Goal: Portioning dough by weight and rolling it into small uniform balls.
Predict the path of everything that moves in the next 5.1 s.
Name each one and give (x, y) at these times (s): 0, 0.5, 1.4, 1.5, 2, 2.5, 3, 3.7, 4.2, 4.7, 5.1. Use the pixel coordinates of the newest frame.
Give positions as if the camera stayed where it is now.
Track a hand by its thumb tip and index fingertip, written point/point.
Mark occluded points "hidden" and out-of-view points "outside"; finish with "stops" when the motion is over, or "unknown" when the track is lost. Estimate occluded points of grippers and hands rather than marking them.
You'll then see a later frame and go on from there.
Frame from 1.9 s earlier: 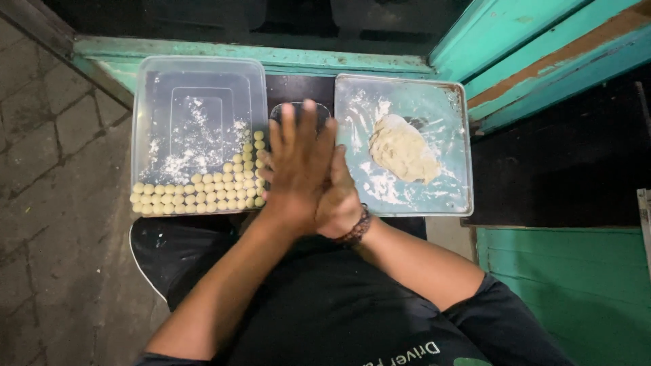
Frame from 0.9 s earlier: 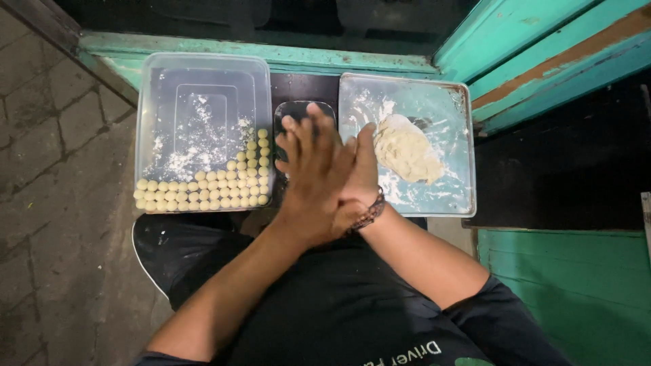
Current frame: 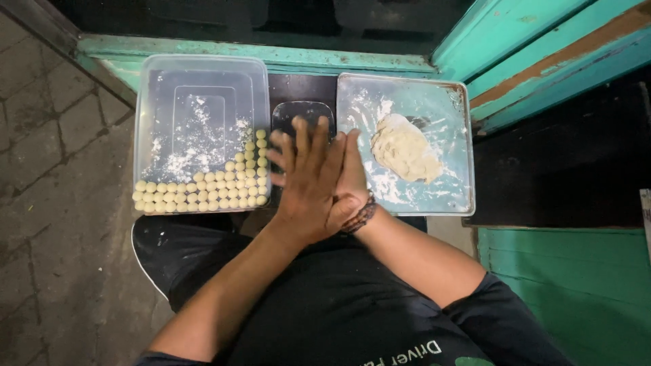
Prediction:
small dough ball: hidden hidden hidden hidden hidden hidden hidden hidden hidden (312, 172) (198, 162)
left hand: (359, 204)/(340, 137) (355, 196)/(339, 129) (353, 186)/(331, 123) (340, 178)/(319, 117) (358, 201)/(344, 133) (355, 196)/(338, 129) (343, 180)/(321, 119) (352, 192)/(335, 128) (310, 163)/(290, 119) (317, 176)/(317, 164) (209, 167)/(201, 158)
right hand: (361, 134)/(295, 122) (358, 128)/(284, 124) (367, 130)/(294, 120) (358, 153)/(305, 125) (373, 154)/(335, 98) (356, 133)/(299, 107) (343, 123)/(277, 127) (295, 178)/(290, 147) (293, 168)/(287, 176) (326, 143)/(297, 140) (351, 148)/(332, 150)

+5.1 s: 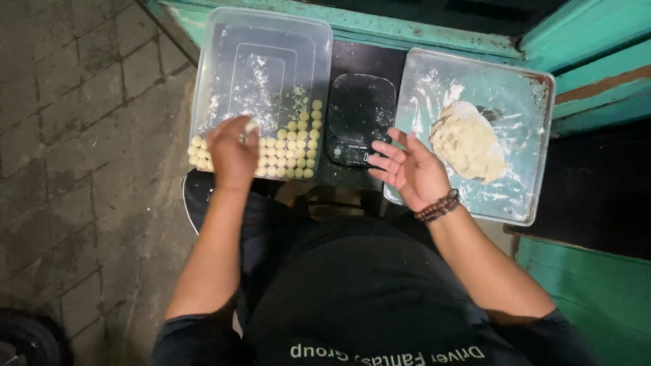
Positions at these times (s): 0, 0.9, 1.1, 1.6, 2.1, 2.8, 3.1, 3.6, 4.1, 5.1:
small dough ball: (251, 126) hidden hidden (239, 143) stops
small irregular piece of dough: hidden hidden hidden hidden hidden (491, 180) (492, 179) (486, 178) (439, 161) (360, 119)
left hand: (260, 132)/(254, 122) (236, 147)/(243, 148) (235, 146)/(240, 137) (314, 177)/(314, 170) (338, 197)/(340, 190) (336, 198)/(339, 192) (337, 198)/(341, 192) (337, 197)/(340, 192) (336, 197)/(340, 192) (332, 195)/(336, 189)
right hand: (413, 134)/(389, 132) (454, 156)/(445, 152) (500, 161)/(495, 161) (497, 185)/(502, 181) (483, 175)/(501, 170) (499, 182)/(501, 173) (484, 181)/(494, 171) (494, 177)/(492, 173) (440, 167)/(448, 158) (398, 135)/(389, 125)

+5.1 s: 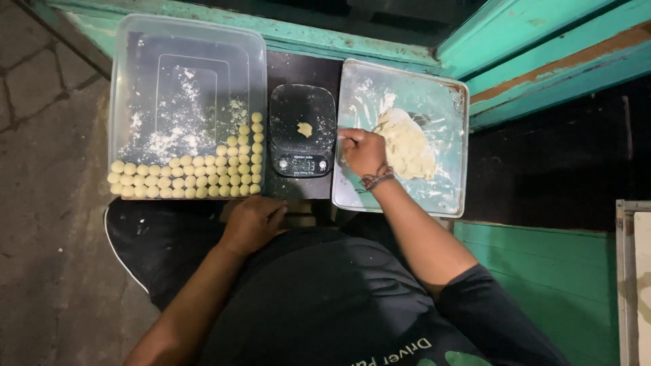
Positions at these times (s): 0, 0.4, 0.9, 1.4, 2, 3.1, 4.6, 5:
right hand: (343, 143)/(333, 134) (353, 150)/(352, 147) (310, 142)/(309, 131) (306, 131)/(305, 128) (320, 142)/(307, 133) (354, 138)/(353, 131) (308, 141)/(308, 134) (305, 142)/(305, 139)

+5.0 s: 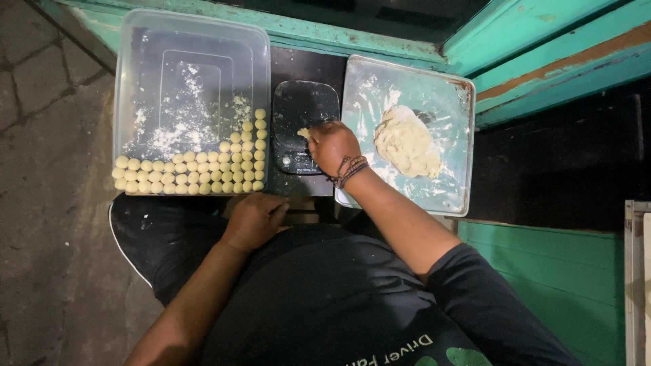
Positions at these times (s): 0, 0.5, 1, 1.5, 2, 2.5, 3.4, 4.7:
small irregular piece of dough: (304, 133) (305, 137) (304, 131) (306, 132) (306, 131) (306, 131) (301, 129) (298, 182)
left hand: (286, 205)/(288, 200) (285, 205)/(287, 200) (287, 206)/(289, 200) (286, 206)/(289, 199) (286, 205)/(289, 200) (287, 206)/(290, 200) (284, 204)/(288, 198) (302, 193)/(301, 176)
right hand: (309, 139)/(309, 135) (317, 145)/(313, 137) (314, 149)/(311, 132) (324, 154)/(320, 134) (392, 136)/(392, 139) (397, 146)/(407, 149) (303, 129)/(301, 124) (301, 180)/(302, 175)

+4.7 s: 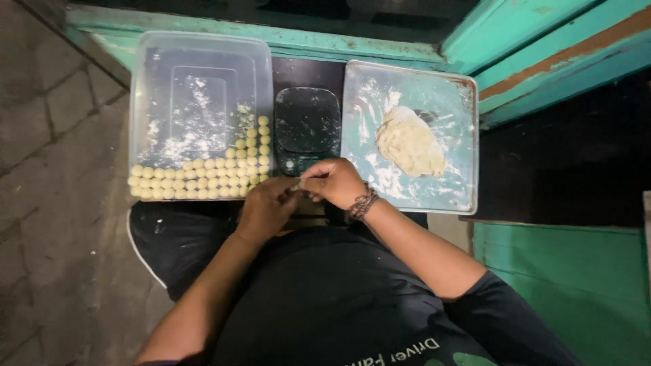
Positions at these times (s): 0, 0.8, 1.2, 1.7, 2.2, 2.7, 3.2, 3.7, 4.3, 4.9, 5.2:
small irregular piece of dough: (299, 184) (299, 191) (299, 188) (340, 170) (322, 175) hidden hidden hidden hidden hidden hidden
left hand: (303, 194)/(302, 178) (305, 195)/(305, 185) (304, 192)/(306, 181) (336, 176)/(342, 166) (318, 187)/(327, 175) (327, 179)/(334, 170) (359, 191)/(353, 129) (354, 160)/(340, 100) (382, 230)/(392, 149) (372, 204)/(351, 134) (360, 183)/(337, 110)
right hand: (301, 182)/(303, 177) (363, 146)/(360, 142) (405, 146)/(406, 135) (358, 116)/(341, 123) (412, 138)/(410, 134) (394, 127)/(389, 130) (369, 116)/(316, 99) (359, 129)/(301, 116) (381, 162)/(316, 106) (371, 156)/(321, 119) (385, 125)/(309, 106)

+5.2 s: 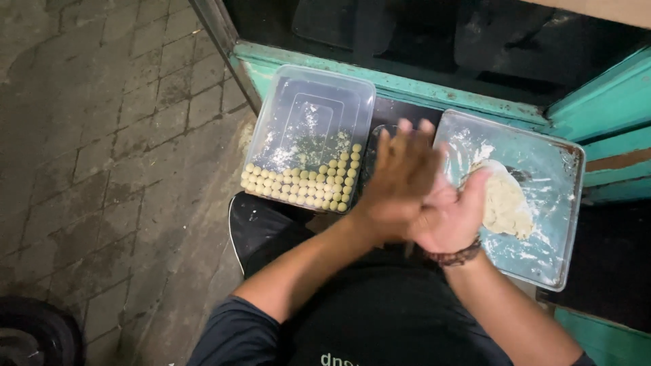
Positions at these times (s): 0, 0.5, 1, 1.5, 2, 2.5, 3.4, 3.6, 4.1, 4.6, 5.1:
left hand: (452, 214)/(447, 146) (461, 256)/(472, 179) (451, 213)/(443, 151) (464, 240)/(466, 173) (458, 221)/(454, 156) (450, 207)/(441, 145) (457, 233)/(455, 164) (452, 214)/(446, 148) (446, 203)/(434, 142) (447, 209)/(438, 147) (455, 229)/(452, 163)
right hand: (484, 168)/(416, 140) (469, 198)/(428, 142) (457, 173)/(400, 140) (474, 163)/(396, 151) (463, 166)/(392, 148) (469, 166)/(403, 148) (482, 157)/(413, 132) (460, 161)/(395, 140) (457, 160)/(397, 145) (465, 152)/(402, 140) (476, 160)/(408, 142)

